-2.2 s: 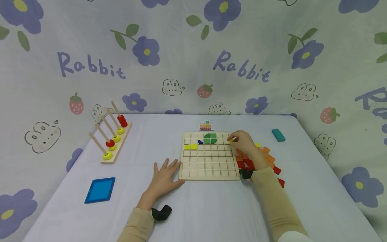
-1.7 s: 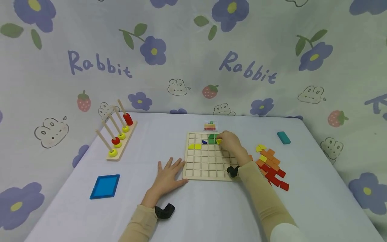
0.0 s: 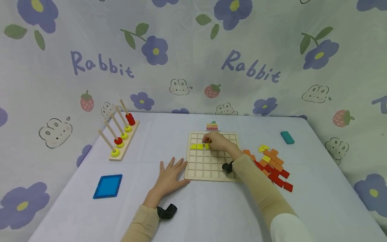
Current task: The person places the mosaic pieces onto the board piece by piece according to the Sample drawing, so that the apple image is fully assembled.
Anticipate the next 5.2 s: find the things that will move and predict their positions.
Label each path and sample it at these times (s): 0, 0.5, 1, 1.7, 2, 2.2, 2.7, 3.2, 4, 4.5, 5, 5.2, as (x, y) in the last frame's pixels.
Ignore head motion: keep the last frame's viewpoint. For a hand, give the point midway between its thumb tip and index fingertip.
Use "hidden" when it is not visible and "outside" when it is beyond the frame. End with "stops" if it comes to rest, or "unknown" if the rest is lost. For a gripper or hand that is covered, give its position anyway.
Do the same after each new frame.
yellow mosaic tile: (262, 149) (262, 149) (262, 149) (262, 149) (262, 149) (262, 149) (262, 149) (262, 149) (261, 148) (243, 141) (213, 145) (215, 145)
right hand: (203, 145) (201, 148) (202, 148) (201, 145) (200, 144) (200, 143) (206, 139) (254, 134) (259, 149) (240, 141) (209, 145) (210, 146)

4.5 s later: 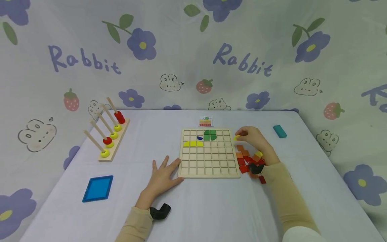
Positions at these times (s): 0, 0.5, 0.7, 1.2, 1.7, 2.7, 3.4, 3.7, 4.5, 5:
yellow mosaic tile: (236, 138) (206, 143) stops
yellow mosaic tile: (259, 154) (259, 154) (259, 154) (259, 154) (259, 154) (259, 144) (218, 142) (215, 143) stops
right hand: (233, 138) (202, 143) (203, 143) (204, 144) (244, 132) (256, 153) (215, 140) (212, 141) (207, 144) (212, 140)

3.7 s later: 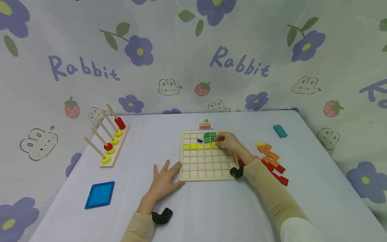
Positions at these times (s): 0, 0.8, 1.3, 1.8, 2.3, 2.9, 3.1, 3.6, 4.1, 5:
yellow mosaic tile: (259, 144) (259, 144) (259, 144) (257, 144) (255, 144) (224, 141) (222, 144) stops
right hand: (212, 143) (207, 146) (211, 142) (255, 143) (252, 146) (221, 141) (218, 143) (217, 144) (228, 138) (265, 149)

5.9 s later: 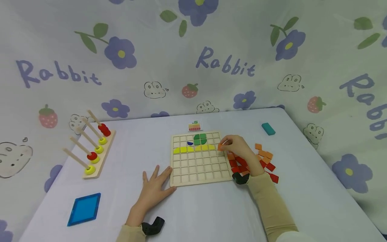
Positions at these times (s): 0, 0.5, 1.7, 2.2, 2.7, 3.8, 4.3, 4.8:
orange square tile: (221, 147) (213, 152) stops
orange square tile: (268, 155) (268, 155) hidden (270, 157) (271, 156) (214, 153) (200, 151) (205, 153)
red square tile: (255, 180) (255, 180) (255, 180) (255, 180) (255, 180) (230, 183) hidden hidden
right hand: (218, 147) (210, 152) (253, 147) (263, 155) (270, 156) (213, 155) (198, 153) (202, 154)

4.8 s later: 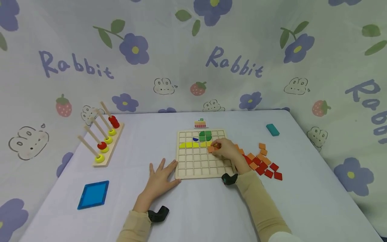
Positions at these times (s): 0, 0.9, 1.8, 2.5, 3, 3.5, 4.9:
orange square tile: hidden hidden (240, 149) (219, 153) stops
orange square tile: (264, 152) (264, 152) (264, 152) (264, 152) (264, 152) (264, 152) (252, 145)
right hand: (208, 151) (234, 145) (236, 149) (214, 154) (214, 156) (230, 146) (248, 144)

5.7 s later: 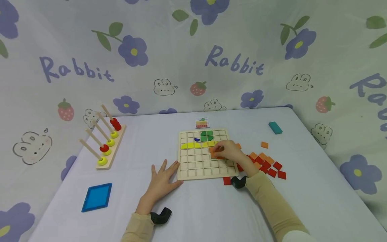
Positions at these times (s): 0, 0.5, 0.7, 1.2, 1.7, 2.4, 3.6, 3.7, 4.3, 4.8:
orange square tile: (264, 145) (264, 145) (264, 145) (264, 145) (265, 144) (239, 142) (205, 151) stops
right hand: (209, 154) (212, 152) (225, 144) (258, 143) (262, 145) (235, 140) (200, 153) (199, 154) (202, 152) (229, 140)

